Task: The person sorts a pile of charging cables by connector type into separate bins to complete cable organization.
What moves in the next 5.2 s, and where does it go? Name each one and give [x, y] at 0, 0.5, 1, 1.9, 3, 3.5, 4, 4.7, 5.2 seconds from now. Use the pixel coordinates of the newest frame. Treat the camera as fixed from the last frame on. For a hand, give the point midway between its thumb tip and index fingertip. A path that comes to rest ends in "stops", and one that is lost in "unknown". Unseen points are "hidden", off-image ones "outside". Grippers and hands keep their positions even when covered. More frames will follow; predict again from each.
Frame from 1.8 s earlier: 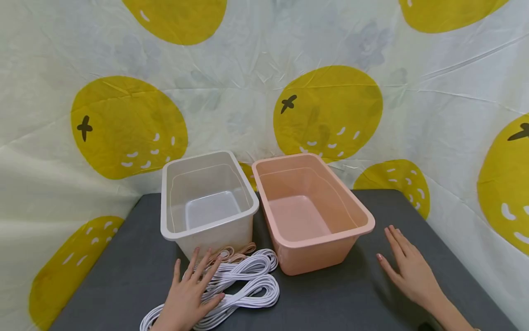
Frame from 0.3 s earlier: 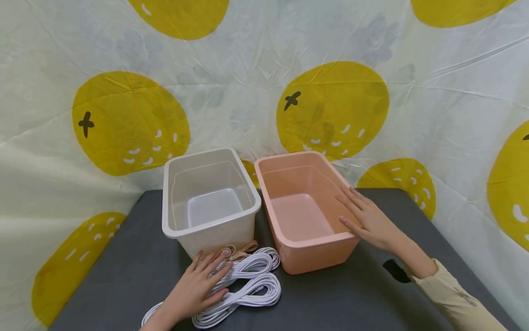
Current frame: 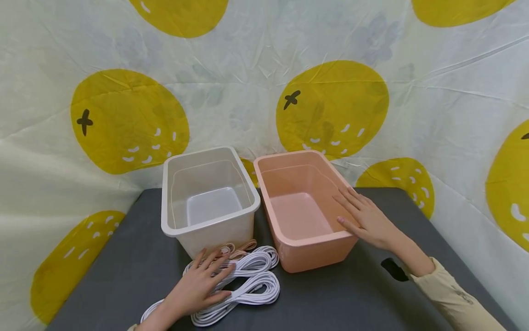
thin white coiled cable: [236, 262] [236, 262] [236, 262] [233, 262] [216, 253] [206, 234] [193, 197] [196, 170] [196, 165]
left hand: [238, 281] [241, 278] [241, 275] [242, 263] [226, 252] [216, 234] [205, 198] [207, 170] [207, 166]

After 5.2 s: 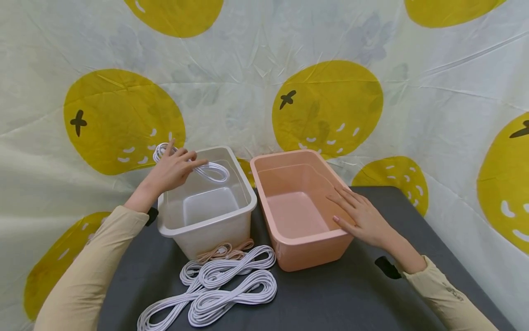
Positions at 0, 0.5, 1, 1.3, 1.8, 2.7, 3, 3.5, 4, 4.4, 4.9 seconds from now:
thin white coiled cable: [193, 165] [210, 203] stops
left hand: [204, 166] [201, 169] [199, 174] [200, 185] [205, 200] [226, 246] [233, 259] [245, 280] [250, 297] [248, 301] [248, 297]

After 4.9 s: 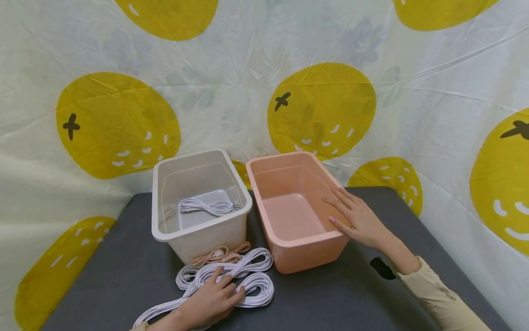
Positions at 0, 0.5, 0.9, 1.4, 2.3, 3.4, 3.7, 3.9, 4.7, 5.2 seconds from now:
white figure-eight coiled cable: [234, 298] [233, 296] [233, 289] [229, 276] [212, 252] [193, 202] [191, 193] [189, 182] [183, 166] [194, 179]
left hand: [245, 300] [242, 294] [241, 289] [241, 281] [212, 258] [197, 207] [197, 195] [198, 185] [191, 168] [191, 162]

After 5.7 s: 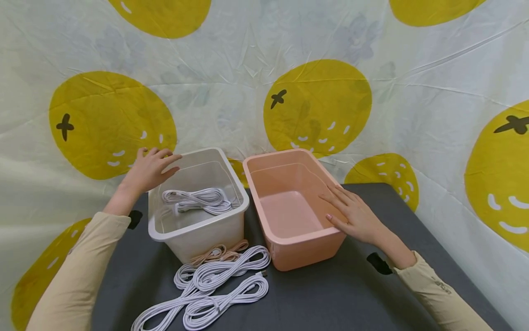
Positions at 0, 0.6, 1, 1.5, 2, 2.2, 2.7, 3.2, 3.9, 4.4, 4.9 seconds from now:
left hand: [183, 165] [188, 180] [195, 193] [199, 215] [209, 242] [211, 253] [220, 271] [231, 284] [236, 295] [237, 301] [237, 303]

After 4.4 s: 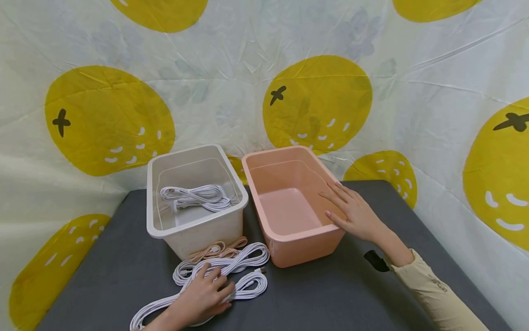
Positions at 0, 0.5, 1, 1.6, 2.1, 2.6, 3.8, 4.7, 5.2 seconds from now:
white coiled cable with dark-tipped connector: [231, 294] [231, 294] [229, 296] [229, 295] [228, 294] [229, 294] [210, 267] [181, 223] [180, 198]
left hand: [236, 298] [237, 300] [238, 298] [240, 293] [242, 295] [244, 295] [229, 268] [199, 227] [197, 201]

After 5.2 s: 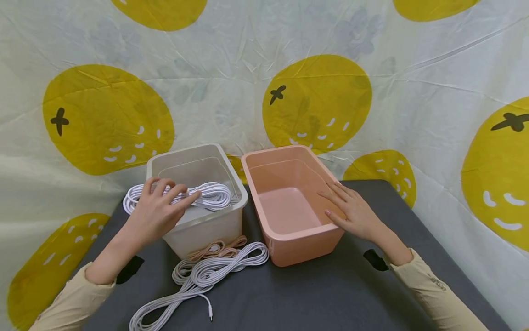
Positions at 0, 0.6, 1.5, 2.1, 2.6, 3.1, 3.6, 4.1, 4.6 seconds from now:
white coiled cable with dark-tipped connector: [179, 198] [174, 176] [179, 159] [195, 193] stops
left hand: [196, 200] [190, 178] [194, 162] [187, 163] [186, 171] [193, 192] [201, 212] [216, 236] [243, 258]

